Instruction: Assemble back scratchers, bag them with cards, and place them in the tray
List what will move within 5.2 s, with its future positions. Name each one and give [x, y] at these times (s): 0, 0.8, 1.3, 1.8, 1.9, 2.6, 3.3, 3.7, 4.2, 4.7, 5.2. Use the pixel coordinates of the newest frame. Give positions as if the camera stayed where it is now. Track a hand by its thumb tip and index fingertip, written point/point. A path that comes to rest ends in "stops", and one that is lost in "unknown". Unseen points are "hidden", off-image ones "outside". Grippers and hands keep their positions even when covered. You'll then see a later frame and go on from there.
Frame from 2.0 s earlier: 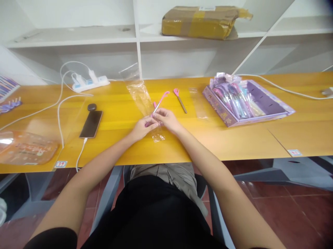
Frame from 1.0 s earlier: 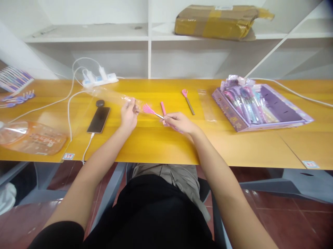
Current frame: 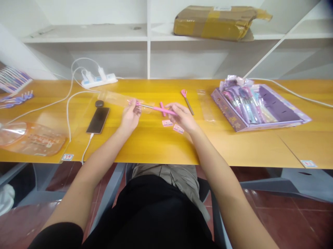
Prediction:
pink back scratcher with pink grip: [152, 107] [141, 103] [140, 104] [142, 105] [142, 103] [143, 101] [146, 103] [157, 110] [165, 124] [159, 146] [158, 154]
clear plastic sleeve bag: [119, 100] [136, 99] [138, 102] [138, 101] [139, 98] [139, 97] [142, 99] [155, 106] [166, 119] [159, 146] [158, 154]
left hand: [138, 98]/[136, 102] [160, 115]/[157, 117] [155, 108]/[153, 114] [159, 112]/[155, 114] [159, 113]/[156, 114] [163, 122]/[157, 122] [164, 122]/[159, 125] [165, 133]/[164, 133] [163, 151]/[161, 146] [155, 114]/[154, 114] [158, 115]/[154, 121]
right hand: [171, 106]/[165, 109] [155, 124]/[158, 114] [159, 117]/[159, 109] [157, 122]/[158, 121] [157, 121]/[158, 121] [157, 119]/[161, 119] [160, 115]/[162, 118] [164, 109]/[163, 115] [167, 107]/[168, 113] [156, 132]/[156, 131] [168, 126]/[171, 121]

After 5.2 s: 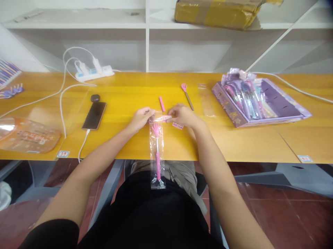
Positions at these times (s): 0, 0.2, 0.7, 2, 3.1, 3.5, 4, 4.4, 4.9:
small pink label card: [166, 118] [169, 118] [159, 113] [160, 111] [158, 113] [158, 114] [157, 114] [157, 114] [157, 117]
left hand: [157, 110]/[153, 116] [157, 109]/[153, 118] [155, 107]/[155, 118] [161, 118]/[161, 117] [160, 116]/[161, 113] [159, 116]/[161, 113] [160, 114]/[159, 112] [158, 113]/[157, 110] [157, 116]/[158, 111]
right hand: [167, 122]/[170, 117] [166, 120]/[173, 116] [157, 118]/[159, 116] [163, 111]/[158, 109] [162, 112]/[159, 112] [161, 113]/[159, 112] [160, 115]/[157, 112] [160, 117]/[156, 112] [159, 120]/[157, 115]

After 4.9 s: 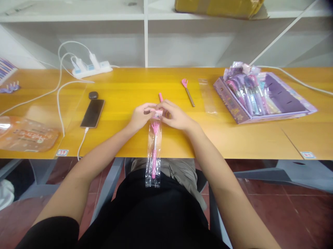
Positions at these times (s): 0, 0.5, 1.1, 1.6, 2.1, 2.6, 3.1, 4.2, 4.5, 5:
pink back scratcher with pink grip: [155, 149] [155, 149] [156, 145] [156, 144] [155, 144] [157, 141] [155, 125] [251, 89] [248, 87] [249, 84]
clear plastic sleeve bag: [154, 149] [155, 149] [155, 147] [155, 145] [155, 145] [156, 141] [153, 120] [249, 86] [247, 86] [249, 81]
small pink label card: [157, 113] [157, 114] [157, 110] [158, 109] [157, 109] [159, 106] [143, 91] hidden hidden [246, 62]
left hand: [156, 113]/[157, 107] [156, 113]/[156, 107] [159, 115]/[158, 111] [159, 112]/[157, 111] [157, 111]/[154, 112] [160, 112]/[157, 111] [153, 103]/[147, 102] [149, 101]/[150, 103] [149, 104]/[152, 105] [150, 106]/[152, 106]
right hand: [158, 117]/[156, 112] [160, 111]/[159, 103] [161, 111]/[161, 111] [158, 113]/[161, 112] [158, 111]/[161, 112] [160, 109]/[161, 107] [155, 113]/[157, 108] [258, 93]/[266, 85] [254, 96]/[257, 89] [246, 90]/[255, 84]

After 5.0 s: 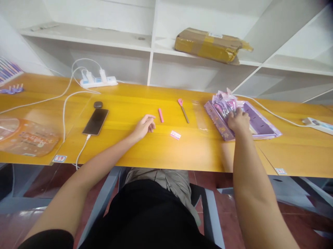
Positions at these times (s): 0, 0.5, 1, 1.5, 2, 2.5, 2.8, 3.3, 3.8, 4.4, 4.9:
pink back scratcher with pink grip: [233, 109] [240, 118] stops
clear plastic sleeve bag: [232, 107] [239, 116] stops
telescopic metal scratcher with pink claw: [184, 111] [184, 111] [168, 106] [157, 113] [182, 103] [176, 110] [177, 110] [179, 109] [178, 109] [176, 110] [175, 110]
pink handle grip: [161, 116] [161, 116] [161, 116] [155, 119] [155, 119] [158, 123] [157, 123] [158, 123] [158, 125] [157, 125] [155, 125]
left hand: [152, 119]/[154, 119] [154, 123]/[156, 121] [153, 123]/[154, 120] [153, 118]/[153, 119] [153, 120]/[154, 121] [160, 123]/[153, 127] [159, 124]/[151, 128] [160, 124]/[152, 128] [160, 126]/[153, 130] stops
right hand: [230, 113]/[237, 109] [205, 109]/[204, 109] [168, 111]/[168, 111] [154, 118]/[157, 122] [179, 98]/[172, 107] [173, 101]/[171, 110] [172, 102]/[170, 111] [174, 105]/[171, 111] [173, 105]/[169, 112] [171, 105]/[167, 114] [170, 106]/[165, 115]

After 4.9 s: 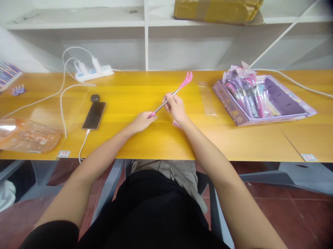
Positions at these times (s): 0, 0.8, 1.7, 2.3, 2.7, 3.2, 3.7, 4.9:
telescopic metal scratcher with pink claw: [173, 95] [168, 99] [170, 107] [168, 109] [166, 110] [165, 112] [165, 113] [170, 120]
pink handle grip: [151, 115] [151, 115] [155, 118] [153, 119] [152, 119] [153, 120] [153, 120] [159, 122]
left hand: [157, 116]/[150, 120] [157, 116]/[151, 121] [162, 120]/[154, 124] [160, 122]/[150, 123] [159, 122]/[150, 124] [158, 122]/[151, 125] [158, 123]/[153, 126] [162, 124]/[157, 129]
right hand: [167, 91]/[164, 102] [159, 100]/[153, 111] [169, 90]/[155, 105] [166, 94]/[153, 111] [163, 97]/[150, 112] [161, 99]/[146, 113] [159, 100]/[146, 115] [173, 120]/[172, 119]

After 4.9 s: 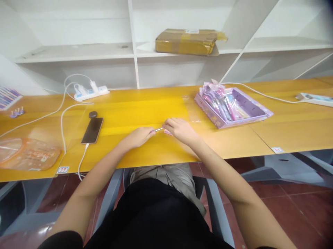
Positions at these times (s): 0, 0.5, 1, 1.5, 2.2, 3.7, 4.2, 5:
telescopic metal scratcher with pink claw: [162, 129] [170, 127] [178, 138] [181, 141] [181, 143] [164, 149] [170, 144] [178, 142]
pink handle grip: [153, 131] [130, 128] [111, 138] [116, 141] [118, 146] [147, 150] [108, 145] [111, 146]
left hand: [155, 133]/[152, 137] [130, 130]/[131, 130] [110, 140]/[113, 138] [113, 143]/[117, 141] [117, 148]/[121, 145] [145, 150]/[145, 148] [104, 147]/[105, 144] [110, 148]/[111, 145]
right hand: [165, 129]/[164, 128] [209, 127]/[203, 128] [239, 140]/[238, 139] [243, 141]/[243, 141] [236, 139]/[236, 140] [174, 149]/[172, 150] [228, 143]/[227, 143] [238, 141]/[236, 140]

